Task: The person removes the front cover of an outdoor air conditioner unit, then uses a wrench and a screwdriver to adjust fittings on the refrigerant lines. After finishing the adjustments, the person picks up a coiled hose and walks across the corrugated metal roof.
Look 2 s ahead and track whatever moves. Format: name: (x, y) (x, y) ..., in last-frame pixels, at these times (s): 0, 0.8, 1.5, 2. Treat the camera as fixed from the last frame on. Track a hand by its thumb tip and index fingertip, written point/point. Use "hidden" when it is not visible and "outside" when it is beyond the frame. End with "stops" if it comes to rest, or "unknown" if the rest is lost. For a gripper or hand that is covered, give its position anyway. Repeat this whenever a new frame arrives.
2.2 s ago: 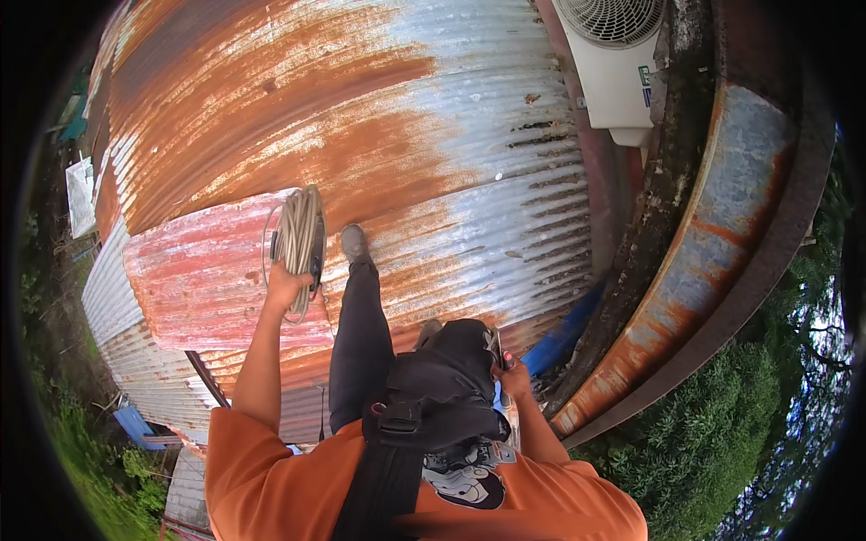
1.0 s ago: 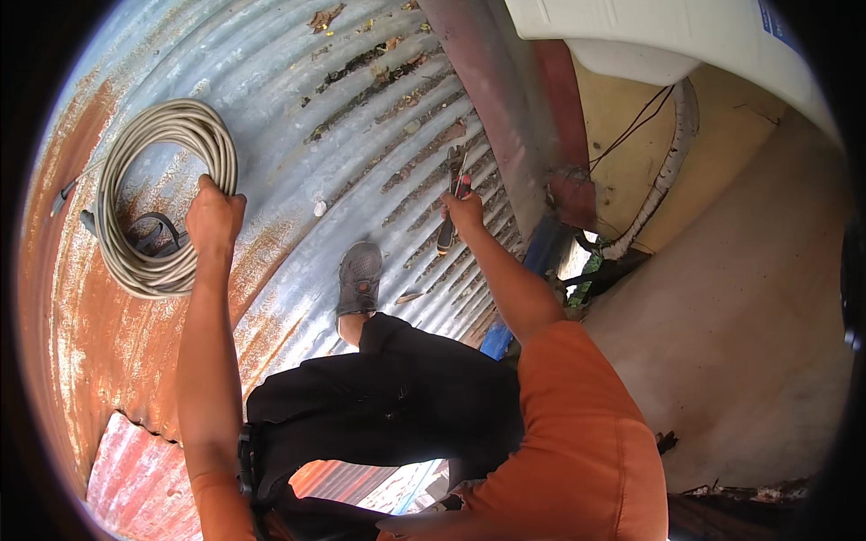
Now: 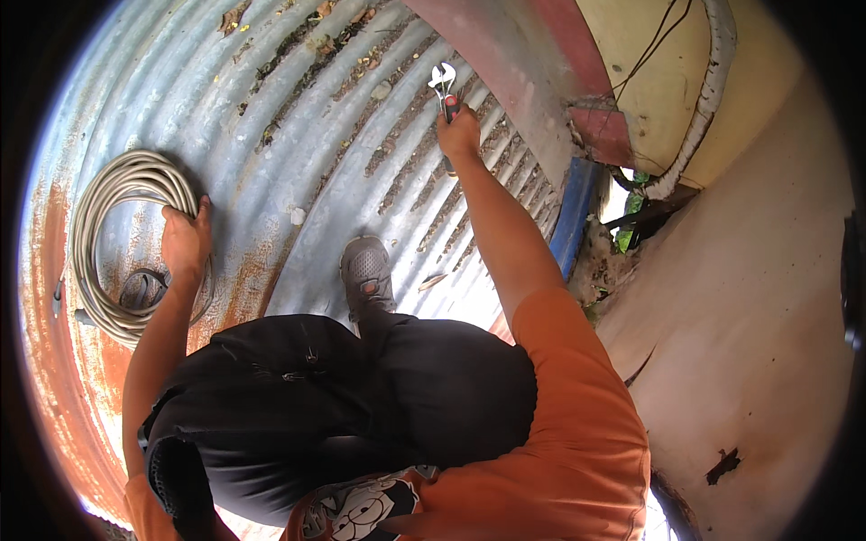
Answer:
coiled beige hose: (141, 246) (151, 226) (145, 217) (142, 227)
adjustable wrench: (444, 95) (445, 113) stops
black and orange screwdriver: (449, 160) (476, 129) (463, 130) (629, 7)
red hex key set: (452, 104) (495, 100) (505, 95) (505, 95)
left hand: (204, 199)/(178, 216) (198, 203)/(170, 219) (198, 215)/(153, 235) (193, 214)/(147, 241)
right hand: (439, 112)/(454, 110) (469, 113)/(486, 105) (463, 151)/(476, 137) (632, 100)/(637, 87)

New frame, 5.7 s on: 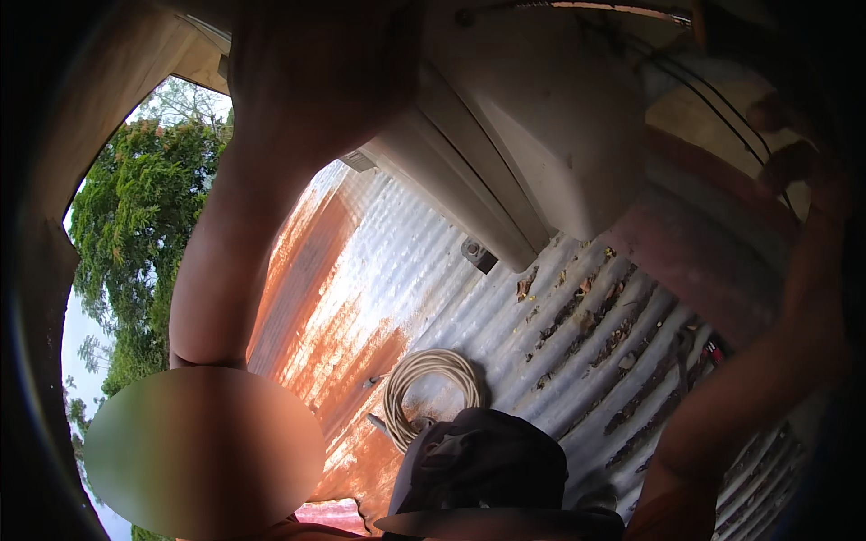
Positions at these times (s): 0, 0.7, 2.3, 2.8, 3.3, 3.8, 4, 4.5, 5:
black and orange screwdriver: hidden (691, 24) hidden (637, 205) (632, 205) (635, 217) (637, 212) (646, 200) (655, 212)
beige plastic air conditioner cover: (555, 115) (555, 115) (555, 115) (551, 79) (556, 91) (562, 122) (566, 129) (544, 103) (550, 103)
left hand: outside (441, 18)/outside (433, 15)/(437, 3) (453, 24)/(457, 7) (451, 25)/(461, 4) (442, 13)/outside (441, 8)/outside (438, 13)/(467, 0) (447, 17)/outside

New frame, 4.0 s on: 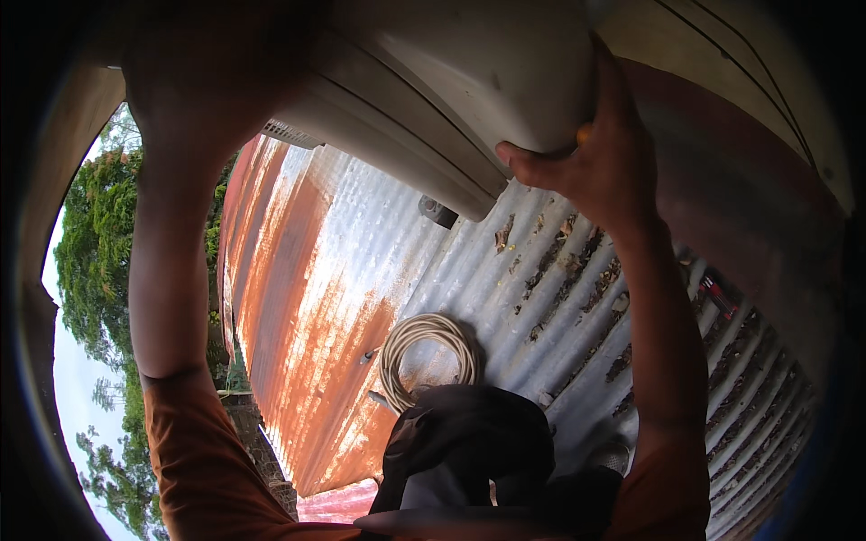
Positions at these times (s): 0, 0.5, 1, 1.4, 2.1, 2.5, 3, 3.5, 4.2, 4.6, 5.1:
adjustable wrench: (708, 349) (708, 349) (708, 349) (708, 349) (708, 349) (708, 349) (708, 349) (646, 313) (679, 506) (699, 442) (576, 266)
black and orange screwdriver: (585, 134) (586, 133) (588, 137) (609, 173) hidden hidden (659, 427) stops
beige plastic air conditioner cover: (498, 61) (468, 35) (478, 35) (519, 38) (686, 302) (773, 300) stops
left hand: outside outside outside (386, 19)/outside (607, 360)/(632, 349) (531, 357)/(542, 352) (474, 411)/(487, 421) (436, 366)/(454, 381) (436, 351)/(440, 344) (439, 363)/(440, 353) (456, 374)/(460, 365)
right hand: (514, 145)/(582, 32) (516, 147)/(587, 37) (515, 152)/(590, 39) (543, 176)/(617, 78) (711, 428)/(762, 377) (774, 384)/(809, 358) (676, 343)/(685, 326) (675, 332)/(682, 326) (677, 500)/(671, 514) (679, 449)/(690, 453) (648, 277)/(650, 278)

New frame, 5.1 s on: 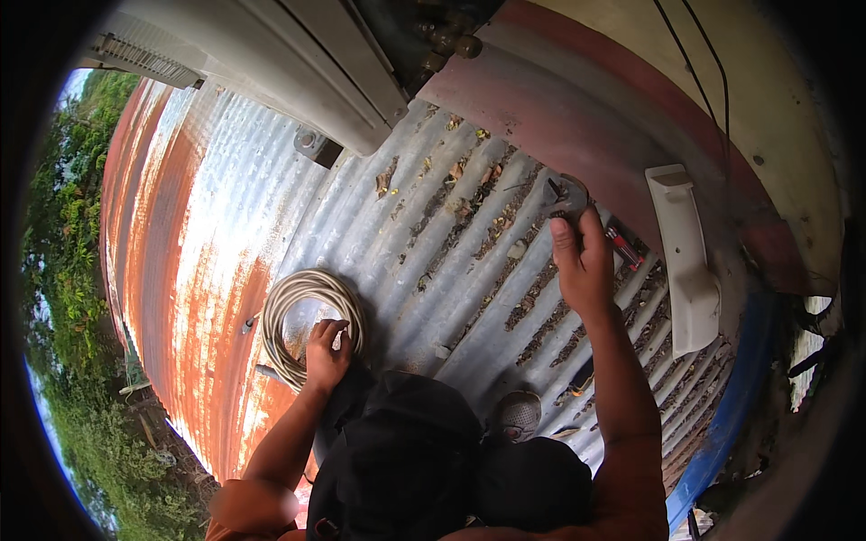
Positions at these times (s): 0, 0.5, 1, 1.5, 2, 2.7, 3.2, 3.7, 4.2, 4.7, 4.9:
adjustable wrench: (567, 207) (477, 84) (466, 80) (462, 78) (462, 77) (481, 107) (462, 142) (469, 115) (455, 120) (452, 118) (455, 111)
right hand: (560, 225)/(559, 227) (483, 110)/(487, 94) (464, 96)/(470, 71) (457, 99)/(474, 71) (464, 104)/(486, 78) (495, 122)/(505, 129) (501, 99)/(444, 108) (501, 68)/(440, 99) (489, 62)/(430, 106) (424, 145)/(457, 192) (422, 138)/(455, 187)

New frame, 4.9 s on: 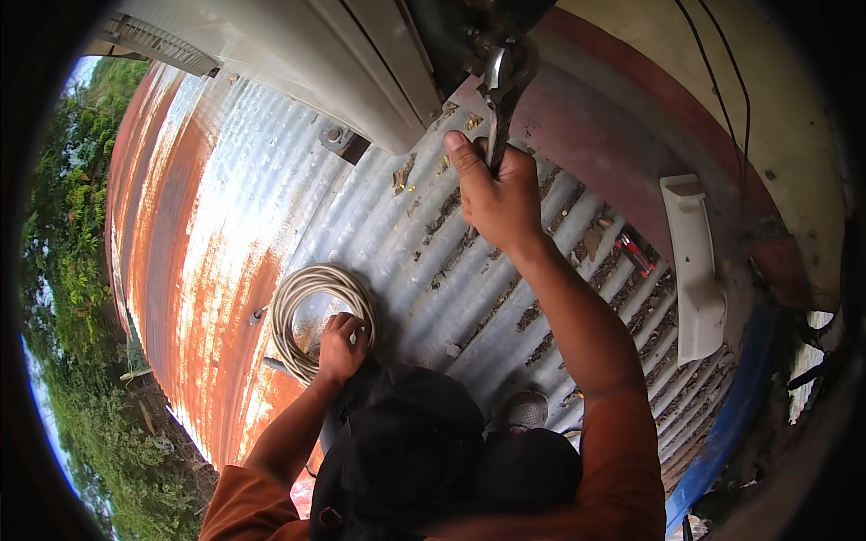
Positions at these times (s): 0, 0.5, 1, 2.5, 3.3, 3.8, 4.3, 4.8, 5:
adjustable wrench: (499, 119) (505, 111) (571, 70) (408, 132) (416, 113) (430, 116) (541, 100) (547, 241) (550, 244)
left hand: (360, 331)/(364, 325) (359, 332)/(362, 324) (360, 332)/(363, 326) (368, 337)/(367, 322) (376, 333)/(368, 301) (370, 333)/(360, 307) (363, 332)/(366, 327) stops
right hand: (452, 139)/(482, 190) (462, 149)/(483, 185) (573, 83)/(591, 83) (443, 119)/(354, 195) (440, 115)/(355, 191) (436, 144)/(371, 206) (520, 119)/(523, 156) (557, 260)/(567, 252) (551, 250)/(560, 235)

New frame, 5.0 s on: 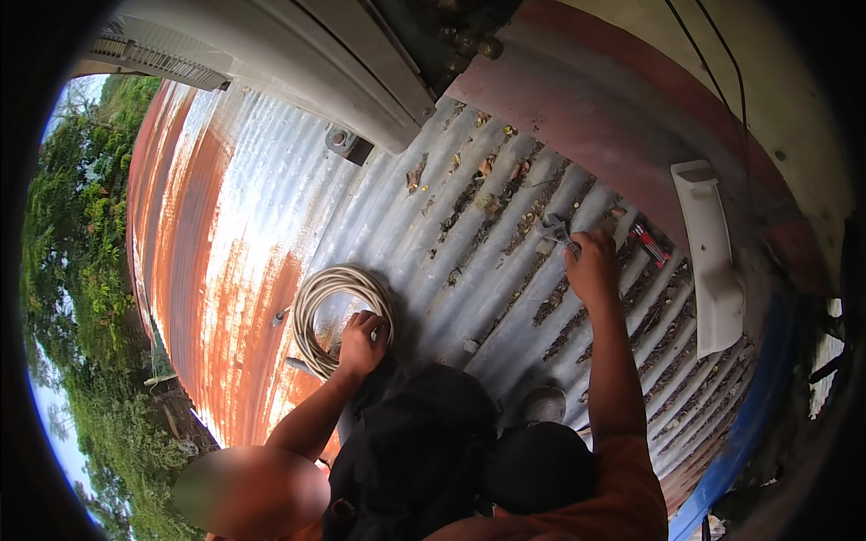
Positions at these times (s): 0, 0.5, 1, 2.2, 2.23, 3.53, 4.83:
adjustable wrench: (563, 237) hidden hidden (615, 287) (615, 287) (615, 287) hidden
right hand: (564, 243)/(572, 228) (487, 82)/(463, 79) (444, 58)/(444, 69) (454, 66)/(446, 75) (455, 66)/(447, 76) (461, 70)/(442, 67) (450, 56)/(484, 62)

